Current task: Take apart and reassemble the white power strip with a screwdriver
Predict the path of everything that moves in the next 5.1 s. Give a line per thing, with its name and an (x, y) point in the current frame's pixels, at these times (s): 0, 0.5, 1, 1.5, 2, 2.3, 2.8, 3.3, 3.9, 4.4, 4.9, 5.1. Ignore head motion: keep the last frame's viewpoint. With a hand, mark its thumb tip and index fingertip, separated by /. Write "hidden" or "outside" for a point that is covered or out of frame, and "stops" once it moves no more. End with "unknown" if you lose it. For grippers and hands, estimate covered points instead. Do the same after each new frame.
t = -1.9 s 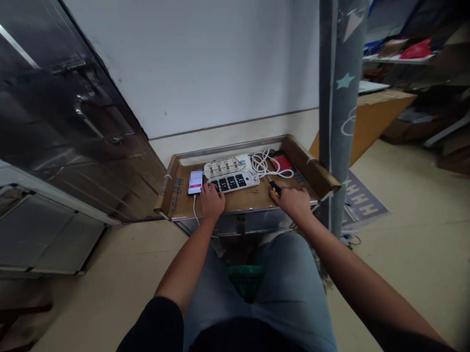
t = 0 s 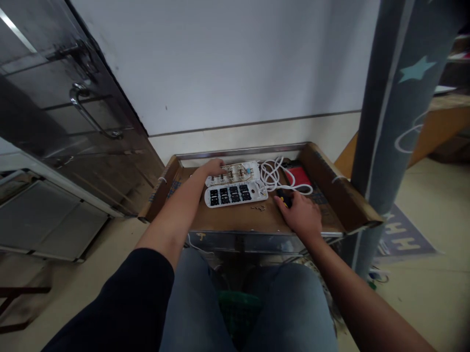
left hand: (228, 173)/(224, 168) (228, 172)/(225, 167) (228, 171)/(226, 164) (230, 177)/(229, 169) (237, 171)/(233, 173) (239, 174)/(234, 176) unknown

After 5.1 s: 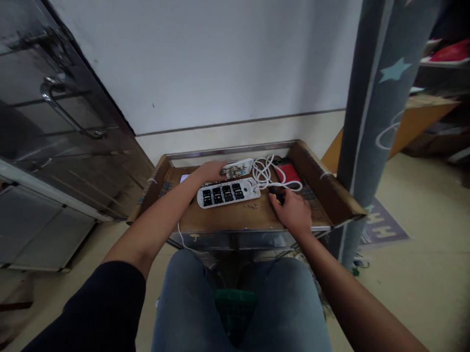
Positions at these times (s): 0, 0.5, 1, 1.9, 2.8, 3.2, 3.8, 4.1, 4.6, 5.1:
white power strip back housing with cord: (228, 171) (228, 172) (228, 168) (220, 188) (222, 191) (224, 193) (230, 191) stops
black and yellow screwdriver: (278, 194) (277, 193) (278, 197) (277, 207) stops
left hand: (225, 177)/(228, 170) (224, 179)/(226, 169) (221, 172)/(224, 167) (225, 196)/(229, 189) (206, 208)/(206, 182) (206, 209)/(208, 185) (207, 207)/(208, 185) (206, 206)/(209, 184) (226, 200)/(219, 180) (238, 197)/(235, 178)
right hand: (271, 196)/(281, 195) (270, 196)/(281, 195) (269, 196)/(277, 191) (232, 200)/(229, 172) (235, 205)/(229, 179) (235, 202)/(231, 177) (259, 199)/(250, 175) (253, 199)/(247, 172) (246, 195)/(242, 178) (251, 182)/(248, 172)

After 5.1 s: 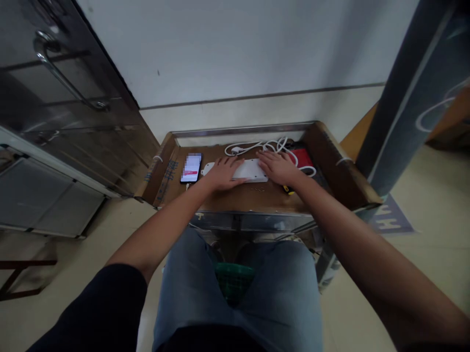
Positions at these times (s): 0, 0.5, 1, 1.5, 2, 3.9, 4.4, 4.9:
black and yellow screwdriver: (288, 189) (288, 189) (288, 189) hidden hidden hidden (272, 139) (269, 145)
left hand: (245, 179)/(243, 160) (251, 179)/(248, 160) (252, 181)/(247, 160) (253, 183)/(249, 160) (263, 182)/(255, 157) (268, 180)/(269, 165) (263, 179)/(267, 161) (263, 177)/(269, 160)
right hand: (259, 164)/(257, 154) (258, 167)/(255, 156) (261, 179)/(264, 159) (264, 179)/(261, 167) (264, 181)/(260, 168) unknown

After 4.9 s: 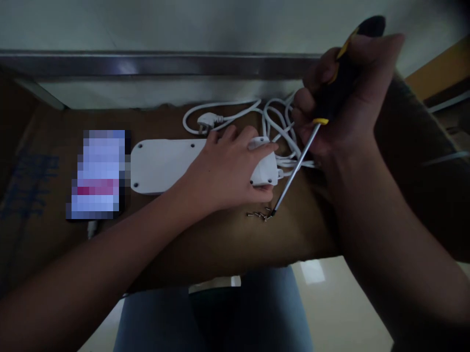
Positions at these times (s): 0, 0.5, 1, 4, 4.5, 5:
black and yellow screwdriver: (322, 119) (334, 114) (343, 106) hidden hidden hidden
left hand: (263, 185)/(274, 148) (264, 186)/(275, 149) (263, 185)/(274, 148) (257, 187)/(274, 148) (257, 186)/(273, 148) (259, 188)/(275, 159)
right hand: (363, 31)/(330, 76) (382, 7)/(344, 65) (392, 5)/(347, 64) unknown

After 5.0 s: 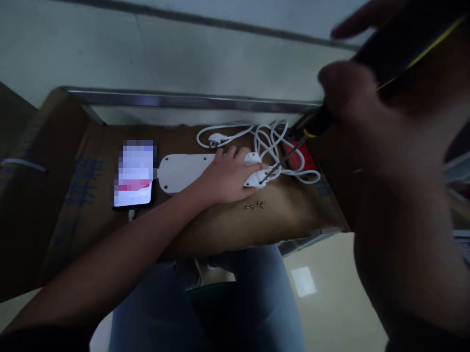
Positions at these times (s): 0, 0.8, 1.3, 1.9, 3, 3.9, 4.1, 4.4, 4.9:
black and yellow screwdriver: hidden (339, 134) (334, 133) (337, 140) (328, 135) (332, 130) (328, 130) (331, 136) (328, 137)

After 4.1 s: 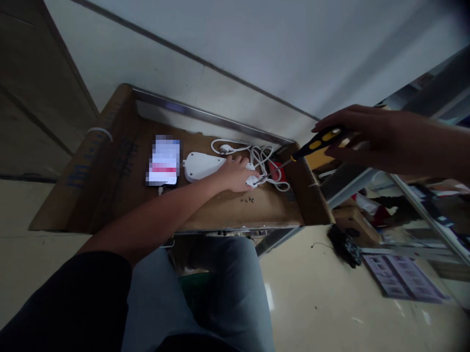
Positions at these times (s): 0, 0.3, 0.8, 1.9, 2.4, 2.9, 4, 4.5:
right hand: (331, 153)/(314, 132) (327, 148)/(327, 142) (325, 152)/(325, 138) (335, 160)/(329, 132) (337, 158)/(327, 129) unknown

